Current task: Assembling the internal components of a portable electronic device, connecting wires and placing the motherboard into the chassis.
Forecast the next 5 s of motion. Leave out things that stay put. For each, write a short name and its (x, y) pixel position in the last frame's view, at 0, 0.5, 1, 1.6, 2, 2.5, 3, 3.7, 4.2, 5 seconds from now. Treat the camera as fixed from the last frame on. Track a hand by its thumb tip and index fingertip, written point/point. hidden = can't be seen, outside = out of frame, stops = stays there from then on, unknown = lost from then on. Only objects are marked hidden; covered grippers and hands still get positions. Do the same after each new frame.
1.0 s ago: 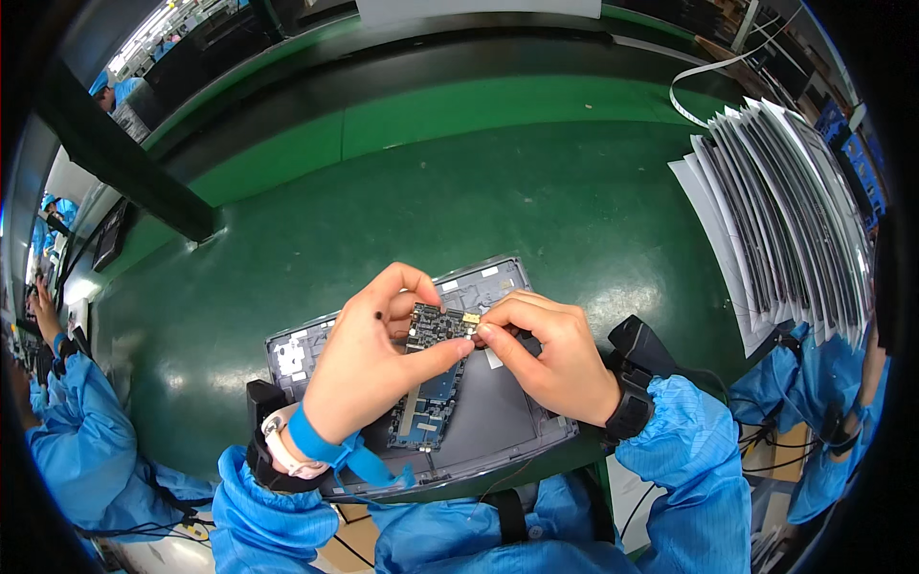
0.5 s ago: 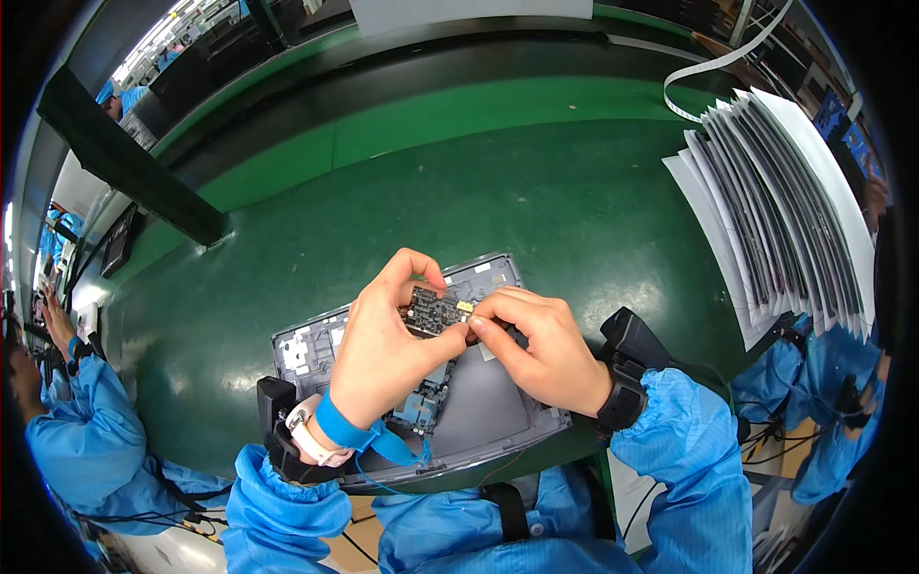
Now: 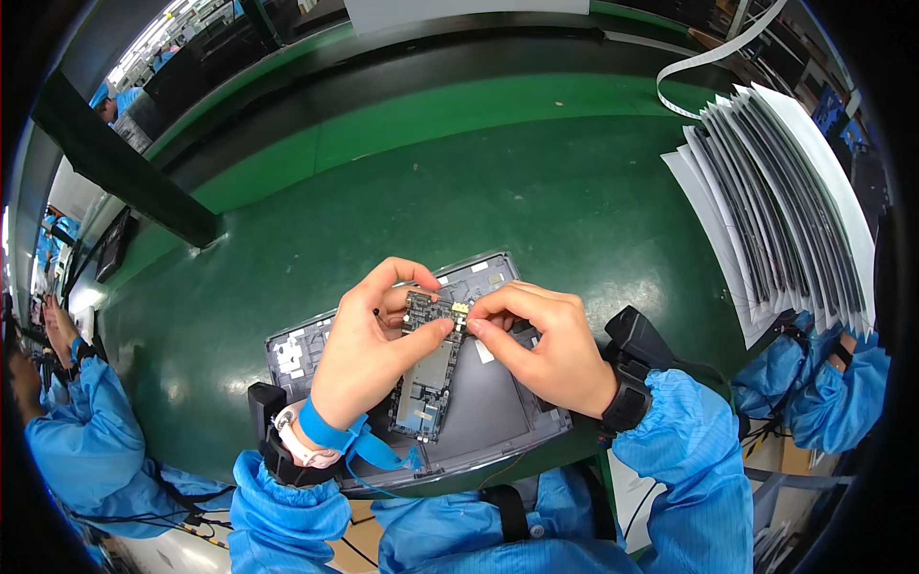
left hand: (451, 326)/(433, 287) (447, 329)/(431, 288) (447, 328)/(429, 293) (449, 331)/(431, 296) (467, 338)/(461, 319) (455, 332)/(452, 326) (453, 329)/(452, 325) (449, 346)/(455, 322) (446, 341)/(453, 323) (444, 330)/(440, 284)

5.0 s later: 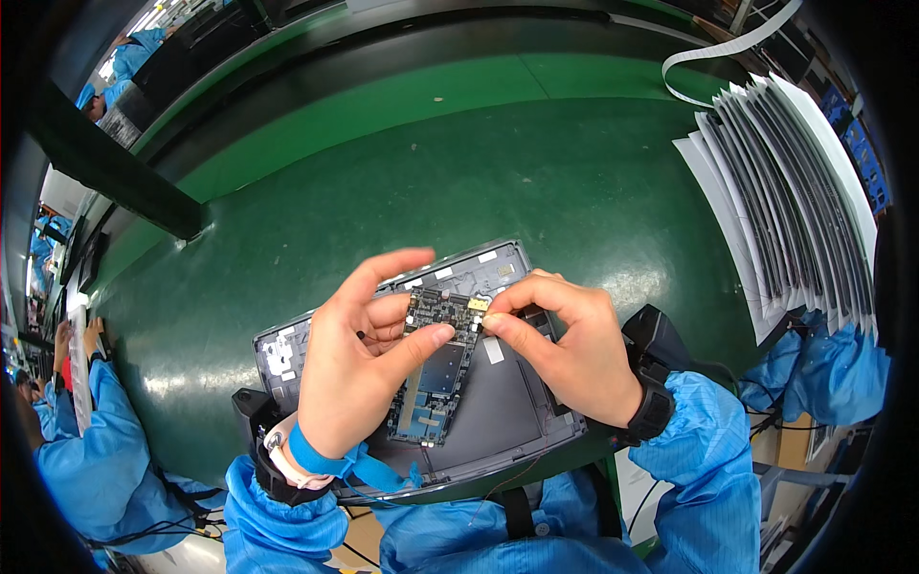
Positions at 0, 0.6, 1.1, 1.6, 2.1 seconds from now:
blue motherboard: (437, 366) (434, 359) (426, 349) (420, 352) (426, 359)
short wire with white connector: (484, 321) (483, 316) (481, 297) (471, 296) hidden
long wire with white connector: (517, 474) (517, 474) (491, 480) (480, 418) (471, 342)
left hand: (448, 330)/(443, 278) (449, 335)/(449, 277) (433, 326)/(433, 248) (428, 319)/(418, 278) (445, 345)/(447, 336)
right hand: (491, 324)/(495, 316) (496, 326)/(498, 303) (509, 507)/(480, 504) (482, 420)/(487, 412) (482, 347)/(484, 338)

